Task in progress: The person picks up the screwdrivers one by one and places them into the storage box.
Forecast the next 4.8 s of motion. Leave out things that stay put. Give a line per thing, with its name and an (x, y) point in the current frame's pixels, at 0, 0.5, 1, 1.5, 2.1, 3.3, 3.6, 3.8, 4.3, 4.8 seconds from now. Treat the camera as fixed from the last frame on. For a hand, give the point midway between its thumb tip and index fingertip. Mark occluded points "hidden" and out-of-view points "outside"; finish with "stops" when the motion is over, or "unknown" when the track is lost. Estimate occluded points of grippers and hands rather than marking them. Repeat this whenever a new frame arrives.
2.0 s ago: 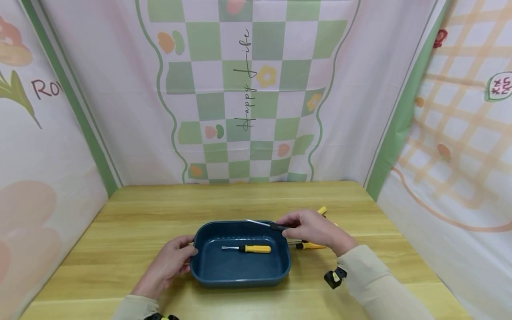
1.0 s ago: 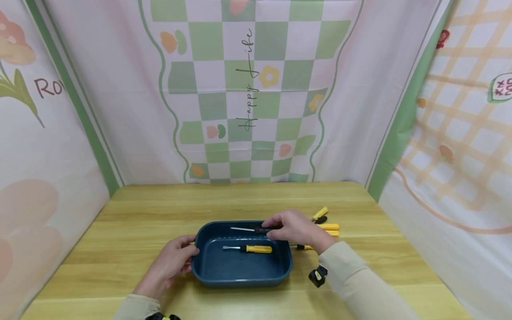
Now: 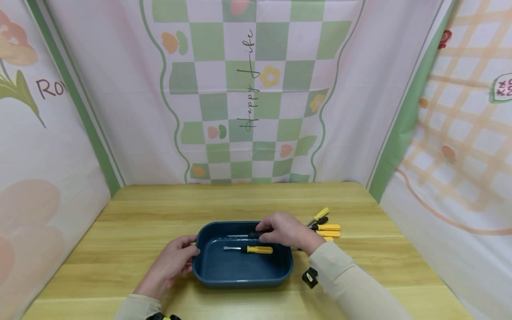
right hand: (268, 234) (267, 237) (265, 239) (261, 239) (262, 235) (264, 230) (266, 228) (267, 225) (276, 219) (288, 217)

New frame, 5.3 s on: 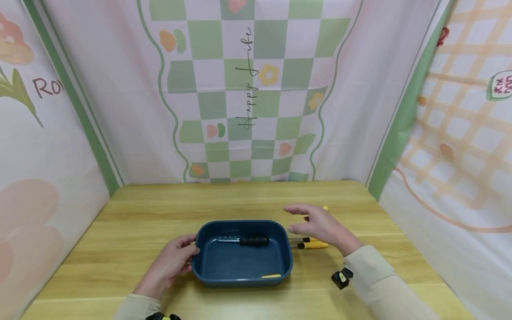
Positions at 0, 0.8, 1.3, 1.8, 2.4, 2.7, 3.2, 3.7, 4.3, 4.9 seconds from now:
right hand: (296, 217) (315, 219) (320, 225) (321, 231) (321, 239) (321, 241) (321, 245) stops

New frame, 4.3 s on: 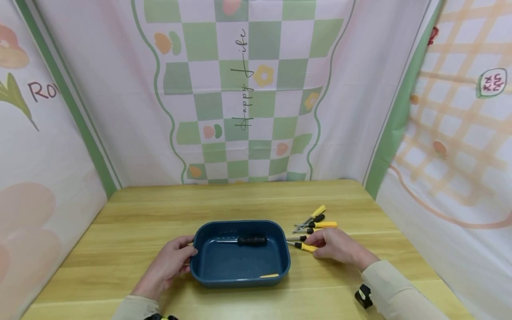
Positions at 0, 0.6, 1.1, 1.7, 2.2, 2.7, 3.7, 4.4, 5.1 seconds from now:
yellow-handled screwdriver: (304, 247) (303, 246) (304, 238) (306, 231) (303, 226) (297, 224) (278, 224) (265, 229) (253, 234)
right hand: (319, 251) (318, 247) (320, 241) (322, 233) (321, 227) (315, 225) (297, 223) (284, 228) (271, 232)

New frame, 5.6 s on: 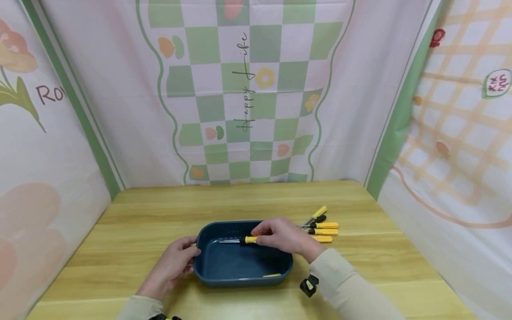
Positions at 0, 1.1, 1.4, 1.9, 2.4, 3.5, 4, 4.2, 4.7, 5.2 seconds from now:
right hand: (265, 237) (259, 242) (259, 242) (260, 240) (259, 237) (261, 233) (269, 229) (275, 227) (291, 220) (302, 219)

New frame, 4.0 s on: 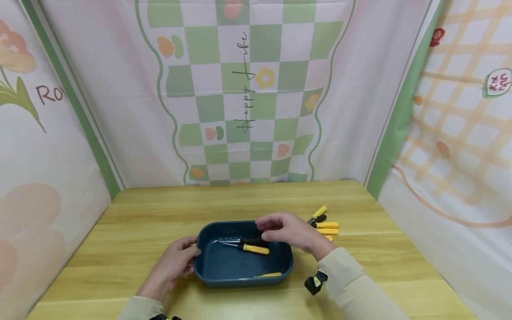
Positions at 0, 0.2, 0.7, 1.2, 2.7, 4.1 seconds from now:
yellow-handled screwdriver: (329, 237) (329, 237) (329, 237) (329, 237) (329, 237) (313, 240)
right hand: (270, 229) (275, 226) (291, 220) (303, 218) (315, 224) (323, 236)

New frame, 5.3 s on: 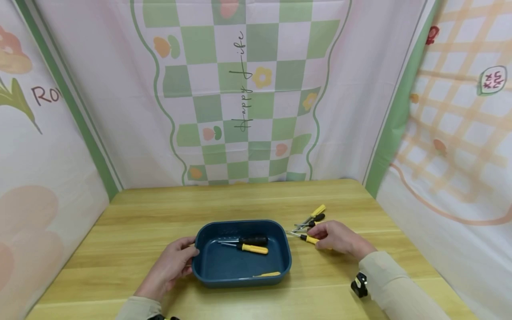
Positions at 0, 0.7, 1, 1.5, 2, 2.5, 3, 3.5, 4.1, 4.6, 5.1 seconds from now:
yellow-handled screwdriver: (309, 239) (309, 240) (309, 240) (308, 240) (306, 235) (306, 228) (303, 226) (297, 226) (288, 227) (277, 229) (267, 233)
right hand: (322, 242) (323, 245) (322, 245) (322, 243) (321, 239) (321, 232) (317, 228) (311, 228) (303, 228) (293, 229) (284, 232)

